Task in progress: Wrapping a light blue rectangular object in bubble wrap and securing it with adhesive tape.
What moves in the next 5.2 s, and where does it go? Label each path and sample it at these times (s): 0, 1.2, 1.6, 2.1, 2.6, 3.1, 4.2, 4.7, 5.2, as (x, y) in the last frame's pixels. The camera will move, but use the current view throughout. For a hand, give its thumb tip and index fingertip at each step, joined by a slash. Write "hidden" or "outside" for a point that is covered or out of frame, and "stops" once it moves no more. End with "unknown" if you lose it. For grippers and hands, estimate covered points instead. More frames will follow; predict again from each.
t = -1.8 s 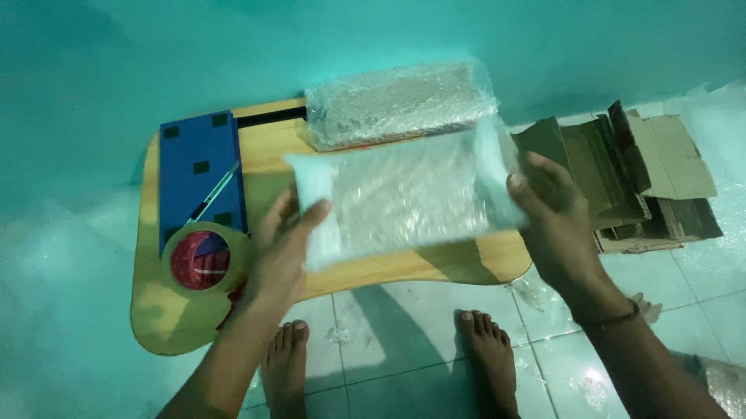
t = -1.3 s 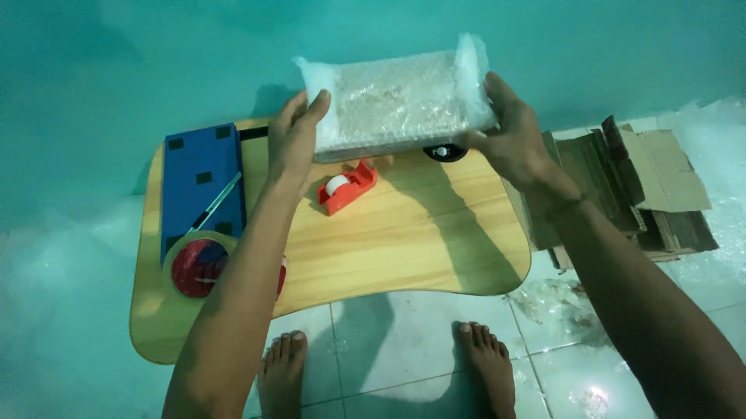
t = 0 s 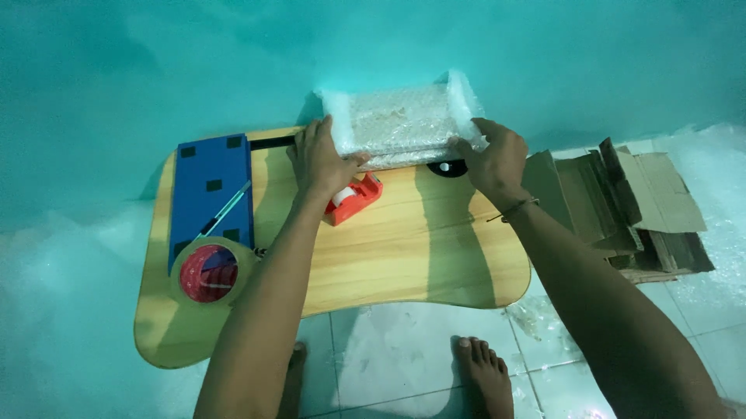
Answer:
clear bubble wrap sheet: hidden (22, 357) (22, 357) (22, 357) outside outside outside outside outside
left hand: (365, 156)/(327, 115) (98, 158)/(93, 185) outside (100, 406)/outside outside outside outside outside unknown
right hand: (463, 144)/(476, 121) (279, 198)/(273, 182) outside (125, 382)/(144, 331) (187, 342)/(160, 319) (127, 366)/(155, 339) (199, 378)/(183, 374) (50, 387)/(38, 381) outside

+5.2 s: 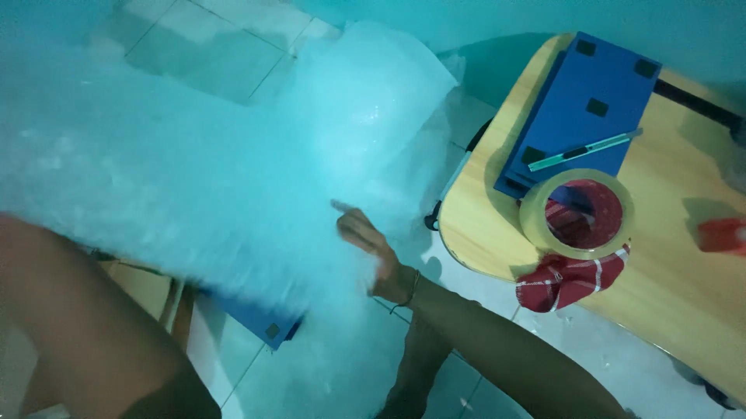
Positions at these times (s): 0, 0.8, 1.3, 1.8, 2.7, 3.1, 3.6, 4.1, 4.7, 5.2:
clear bubble wrap sheet: (266, 184) (340, 156) (343, 154) (266, 124) (294, 137) (366, 133) (370, 156) (411, 116) (386, 82) (377, 79)
right hand: (333, 269)/(329, 234) (317, 286)/(316, 289) (328, 278)/(325, 277) (404, 209)/(400, 185) (384, 133)/(387, 125) (411, 146)/(412, 139) (440, 144)/(448, 131) (367, 210)/(381, 180) (371, 223)/(387, 196) (372, 220)/(393, 201)

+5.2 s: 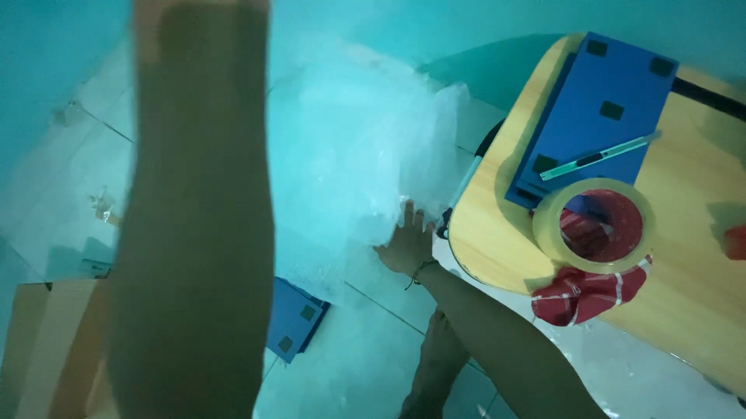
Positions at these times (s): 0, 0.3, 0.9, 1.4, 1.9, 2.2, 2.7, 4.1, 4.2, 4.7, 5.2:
clear bubble wrap sheet: (369, 106) (357, 107) (370, 107) (343, 216) outside hidden hidden outside outside outside outside
right hand: (372, 236)/(394, 215) (390, 207)/(395, 204) (386, 247)/(377, 239) (481, 152)/(375, 158) outside unknown

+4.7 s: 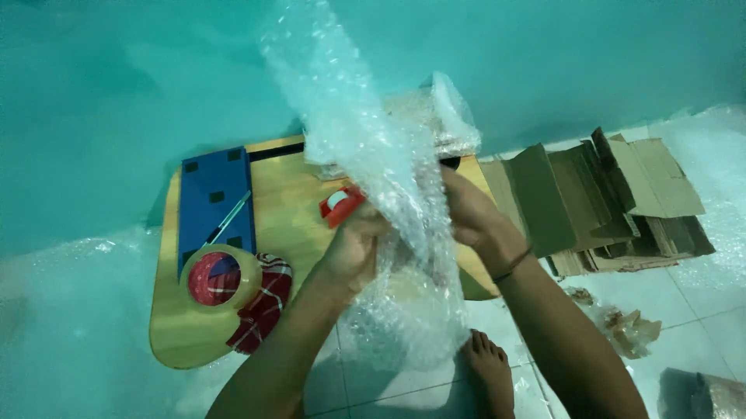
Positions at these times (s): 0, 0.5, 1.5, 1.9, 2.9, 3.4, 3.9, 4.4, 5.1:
clear bubble wrap sheet: (385, 186) (408, 179) (413, 219) (389, 227) (414, 200) (413, 164) (377, 153) (386, 176) (444, 187)
left hand: (395, 226)/(402, 190) (340, 173)/(326, 151) (348, 229)/(337, 170) (341, 224)/(341, 194) (339, 249)/(342, 252) (349, 233)/(344, 170) (322, 202)/(296, 177) (331, 198)/(310, 173) (374, 201)/(336, 164)
right hand: (438, 154)/(415, 163) (524, 145)/(526, 153) (558, 212)/(490, 213) (519, 182)/(484, 177) (562, 178)/(544, 128) (539, 104)/(556, 75) (473, 130)/(502, 127) (480, 167)/(460, 163) (538, 210)/(560, 202)

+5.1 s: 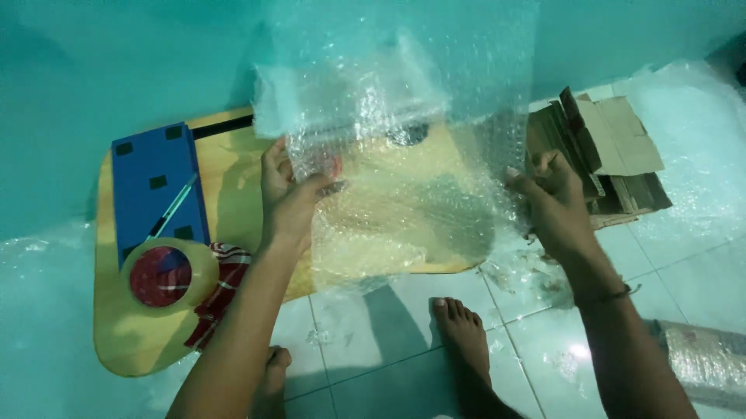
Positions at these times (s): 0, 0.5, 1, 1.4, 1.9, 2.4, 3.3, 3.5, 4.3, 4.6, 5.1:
clear bubble wrap sheet: (408, 157) (401, 171) (402, 178) (402, 170) (407, 180) (410, 176) (400, 171) (401, 172) (401, 159) stops
left hand: (333, 177)/(287, 136) (350, 178)/(317, 127) (401, 202)/(421, 149) (398, 214)/(399, 155) (403, 215)/(400, 135) (407, 198)/(394, 156) (399, 185)/(378, 139) (400, 185)/(396, 149) (408, 217)/(397, 174) (407, 222)/(398, 170) (403, 250)/(399, 189)
right hand: (508, 176)/(530, 167) (494, 198)/(492, 196) (501, 218)/(503, 214) (410, 249)/(407, 241) (429, 181)/(432, 142) (426, 191)/(437, 154) (411, 199)/(418, 157) (409, 208)/(413, 168) (419, 216)/(418, 178) (430, 245)/(421, 182) (440, 247)/(426, 180)

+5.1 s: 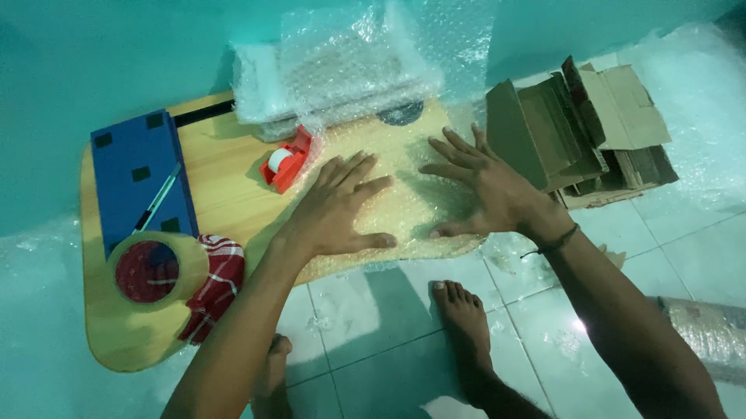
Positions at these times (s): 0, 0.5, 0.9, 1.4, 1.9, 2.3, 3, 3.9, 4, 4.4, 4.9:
clear bubble wrap sheet: (396, 151) (398, 172) (393, 177) (396, 169) (393, 174) (389, 181) (387, 177) (385, 181) (383, 180) (391, 179) (389, 178)
roll of clear packing tape: (155, 271) (155, 271) (155, 271) (155, 271) (155, 271) (155, 271) (155, 271) (153, 271) (151, 271) (381, 267) (416, 208)
left hand: (396, 243)/(392, 179) (394, 247)/(389, 182) (393, 253)/(387, 183) (386, 249)/(385, 180) (392, 248)/(385, 169) (359, 207)/(368, 168) (178, 202)/(150, 172) (175, 277)/(130, 218) (179, 299)/(133, 224) (378, 313)/(387, 229) (425, 246)/(422, 170)
right hand: (435, 239)/(420, 169) (458, 237)/(452, 154) (453, 157)/(462, 111) (456, 254)/(450, 180) (438, 253)/(430, 193) (434, 255)/(427, 202) (427, 259)/(415, 201) (426, 261)/(413, 203) (426, 260)/(414, 203) (436, 263)/(425, 181) (445, 273)/(451, 157)

